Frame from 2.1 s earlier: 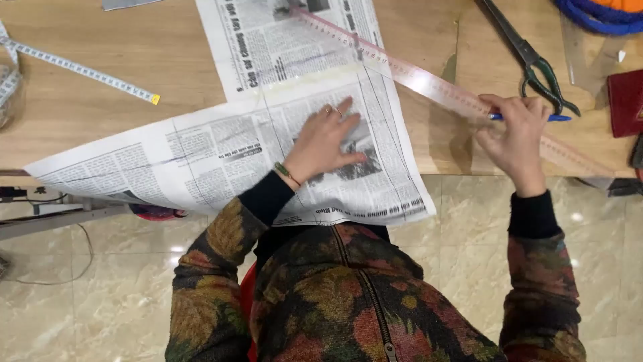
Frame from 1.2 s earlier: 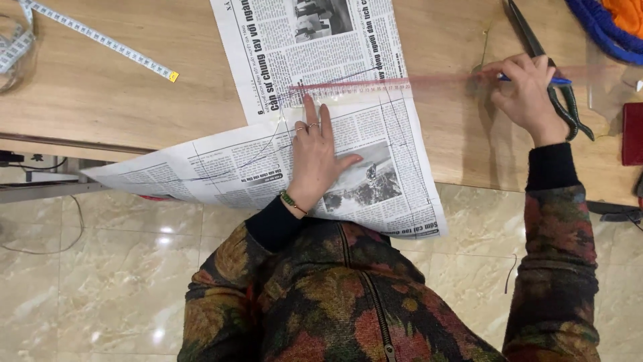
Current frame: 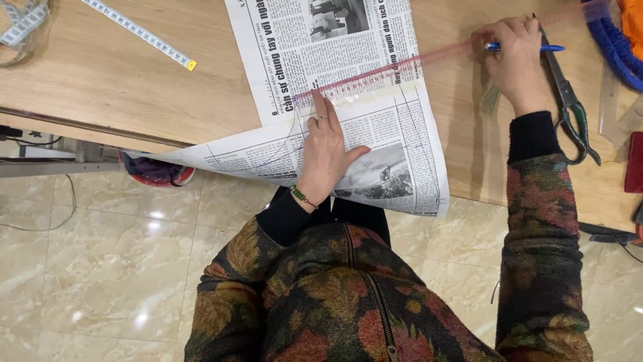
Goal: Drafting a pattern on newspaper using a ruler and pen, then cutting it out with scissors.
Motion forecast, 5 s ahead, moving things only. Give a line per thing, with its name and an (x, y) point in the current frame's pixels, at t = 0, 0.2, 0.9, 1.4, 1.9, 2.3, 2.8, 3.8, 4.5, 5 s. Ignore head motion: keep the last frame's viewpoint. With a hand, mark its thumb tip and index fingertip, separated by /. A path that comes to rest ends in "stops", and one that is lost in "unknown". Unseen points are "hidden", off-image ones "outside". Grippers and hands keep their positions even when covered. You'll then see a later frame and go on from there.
taped newspaper pattern sheet: (286, 151) (286, 151) (286, 151) (286, 151) (286, 151) (286, 151) (286, 151) (286, 151) (287, 148) (281, 119)
clear pink ruler: (450, 57) (449, 60) (449, 62) (449, 61) (449, 60) (451, 62) (452, 62) (451, 61) (449, 68) (521, 77)
blue ballpoint pen: (524, 47) (525, 49) (524, 46) (522, 48) (443, 45) (447, 43) (446, 39) (444, 42) (495, 53) (554, 78)
left hand: (372, 148)/(326, 98) (371, 148)/(325, 97) (372, 148)/(325, 99) (372, 148)/(325, 98) (371, 148)/(337, 96) (372, 148)/(338, 96) (371, 147)/(337, 97) (372, 147)/(338, 96) (371, 145)/(335, 90) (364, 112)/(333, 62)
right hand: (497, 52)/(481, 33) (494, 58)/(479, 41) (489, 58)/(478, 41) (489, 50)/(486, 25) (425, 44)/(432, 40) (423, 43)/(429, 42) (425, 37)/(431, 46) (423, 39)/(429, 48) (490, 66)/(490, 64) (524, 94)/(539, 88)

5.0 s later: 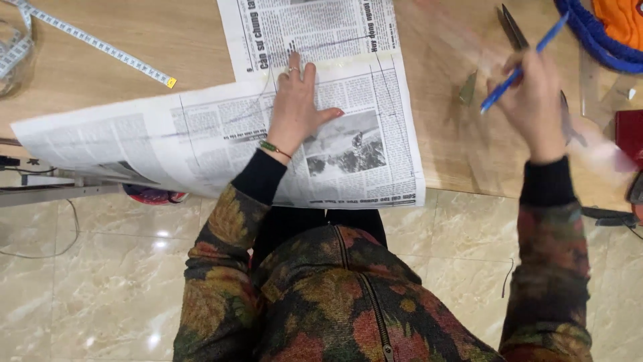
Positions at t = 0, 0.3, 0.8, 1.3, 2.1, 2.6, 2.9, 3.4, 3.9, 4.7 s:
clear pink ruler: (492, 65) (441, 152) (394, 164) (395, 165) stops
blue ballpoint pen: (523, 63) (470, 188) (419, 224) (419, 224) (417, 225) (417, 225) (416, 226) (416, 225) (442, 228) (439, 191)
left hand: (344, 112)/(310, 67) (340, 101)/(308, 62) (382, 110)/(366, 60) (383, 106)/(369, 56) (383, 107)/(368, 54) (382, 106)/(367, 54) (382, 107)/(368, 54) (382, 107)/(368, 54) (384, 113)/(367, 53) (384, 116)/(367, 51)
right hand: (497, 82)/(510, 74) (439, 189)/(455, 185) (396, 224)/(408, 219) (395, 224)/(406, 219) (395, 225)/(405, 222) (397, 225)/(404, 224) (395, 225)/(404, 224) (396, 225)/(403, 224) (433, 226)/(426, 210) (427, 182)/(422, 179)

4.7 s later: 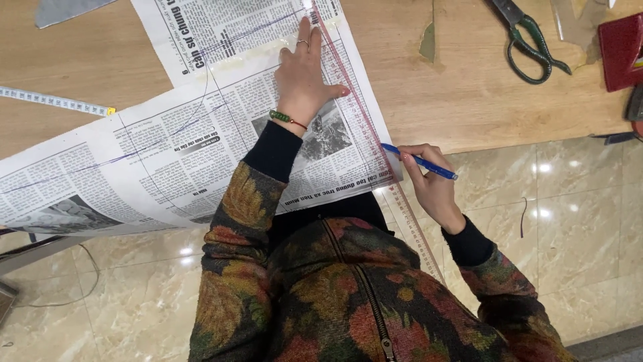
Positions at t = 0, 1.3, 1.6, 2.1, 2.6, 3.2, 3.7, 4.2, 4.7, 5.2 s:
taped newspaper pattern sheet: (211, 133) (211, 133) (211, 133) (211, 133) (211, 133) (211, 133) (211, 133) (211, 133) (242, 166) (243, 180)
clear pink ruler: (374, 146) (373, 143) (373, 143) (374, 144) (373, 141) (373, 141) (371, 140) (368, 138) (352, 88) (322, 100)
blue ballpoint pen: (419, 161) (417, 164) (417, 164) (428, 163) (411, 147) (346, 0) (349, 1) (398, 185) (435, 101) (406, 76)
left hand: (349, 92)/(314, 27) (350, 93)/(314, 28) (350, 93)/(315, 27) (350, 94)/(315, 27) (353, 95)/(317, 29) (354, 96)/(319, 32) (353, 97)/(319, 31) (354, 92)/(317, 28) (351, 157)/(335, 125) (343, 160)/(316, 113)
right hand: (404, 155)/(399, 153) (402, 158)/(399, 153) (403, 158)/(400, 154) (414, 156)/(414, 156) (396, 142)/(395, 143) outside outside/(332, 1) (376, 204)/(385, 157) (418, 123)/(406, 88) (394, 107)/(378, 78)

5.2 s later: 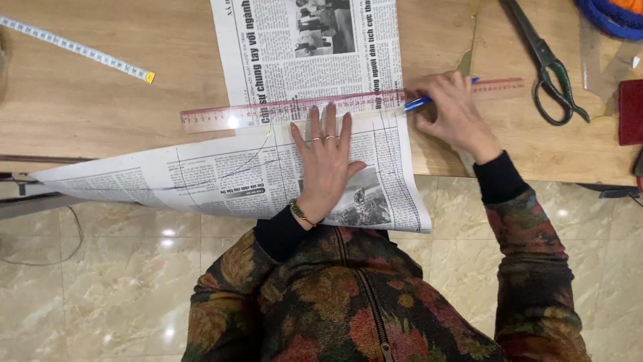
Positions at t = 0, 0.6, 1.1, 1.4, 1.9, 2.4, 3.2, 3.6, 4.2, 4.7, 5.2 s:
clear pink ruler: (354, 105) (360, 107) (371, 106) (377, 103) (384, 104) (390, 103) (385, 100) stops
blue ballpoint pen: (438, 96) (447, 100) (453, 99) (456, 94) (475, 88) (460, 86) stops
left hand: (364, 165)/(348, 115) (367, 165)/(339, 110) (367, 165)/(342, 113) (368, 165)/(347, 111) (368, 166)/(350, 107) (369, 164)/(341, 109) stops
right hand: (421, 123)/(411, 93) (437, 109)/(427, 89) (447, 107)/(434, 86) (449, 102)/(440, 81) (458, 104)/(456, 85) (454, 99)/(444, 77) (446, 101)/(442, 76) stops

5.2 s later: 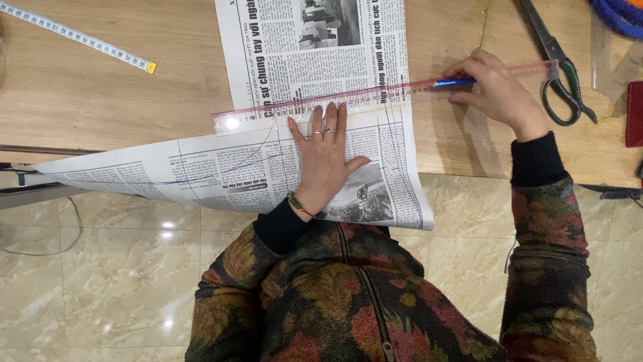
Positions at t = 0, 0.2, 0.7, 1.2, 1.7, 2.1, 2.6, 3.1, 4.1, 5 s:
taped newspaper pattern sheet: (268, 162) (268, 162) (268, 162) (268, 162) (268, 162) (268, 162) (268, 162) (268, 162) (268, 162) (299, 88)
clear pink ruler: (387, 98) (386, 98) (387, 97) (384, 97) (386, 97) (387, 97) (384, 100) (496, 34) (509, 46) (509, 46)
blue ballpoint pen: (462, 81) (462, 81) (461, 79) (408, 64) (410, 63) (409, 63) (432, 90) (510, 45) (430, 88) (491, 9)
left hand: (372, 159)/(342, 106) (372, 159)/(344, 105) (371, 160)/(352, 107) (372, 160)/(351, 106) (372, 160)/(350, 106) (373, 160)/(351, 106) (373, 160)/(351, 106) (360, 155)/(348, 139) (362, 155)/(351, 132) (371, 152)/(367, 130)
right hand: (451, 97)/(446, 75) (451, 98)/(446, 76) (449, 96)/(447, 72) (396, 63)/(389, 72) (394, 64)/(392, 74) (394, 63)/(388, 76) (420, 102)/(427, 82) (499, 43)/(505, 46) (400, 106)/(412, 79) outside

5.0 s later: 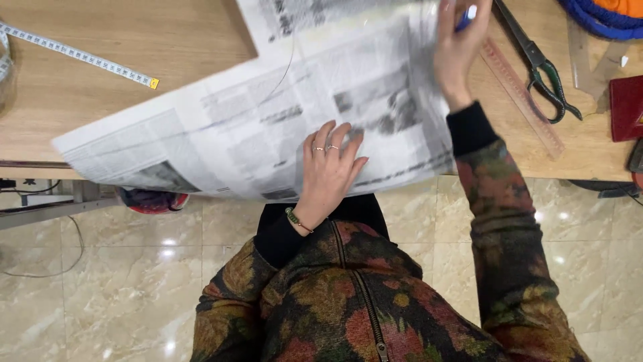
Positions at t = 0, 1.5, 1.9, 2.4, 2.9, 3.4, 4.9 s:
taped newspaper pattern sheet: (291, 96) (295, 35) stops
clear pink ruler: (489, 55) (510, 76) (473, 120) (203, 154) (293, 152) (284, 149) (322, 145)
blue ballpoint pen: (466, 18) (533, 104) (491, 205) (419, 225) (359, 202) (363, 199) (421, 195)
left hand: (364, 155)/(358, 134) (361, 165)/(351, 148) (395, 171)/(391, 137) (98, 110)/(105, 82) (290, 137)/(282, 142) (321, 131)/(299, 131) (315, 129)/(295, 130)
right hand: outside (523, 97)/(529, 107) (478, 184)/(474, 195) (407, 199)/(398, 192) (346, 194)/(344, 183) (351, 193)/(347, 177) (440, 191)/(392, 186)

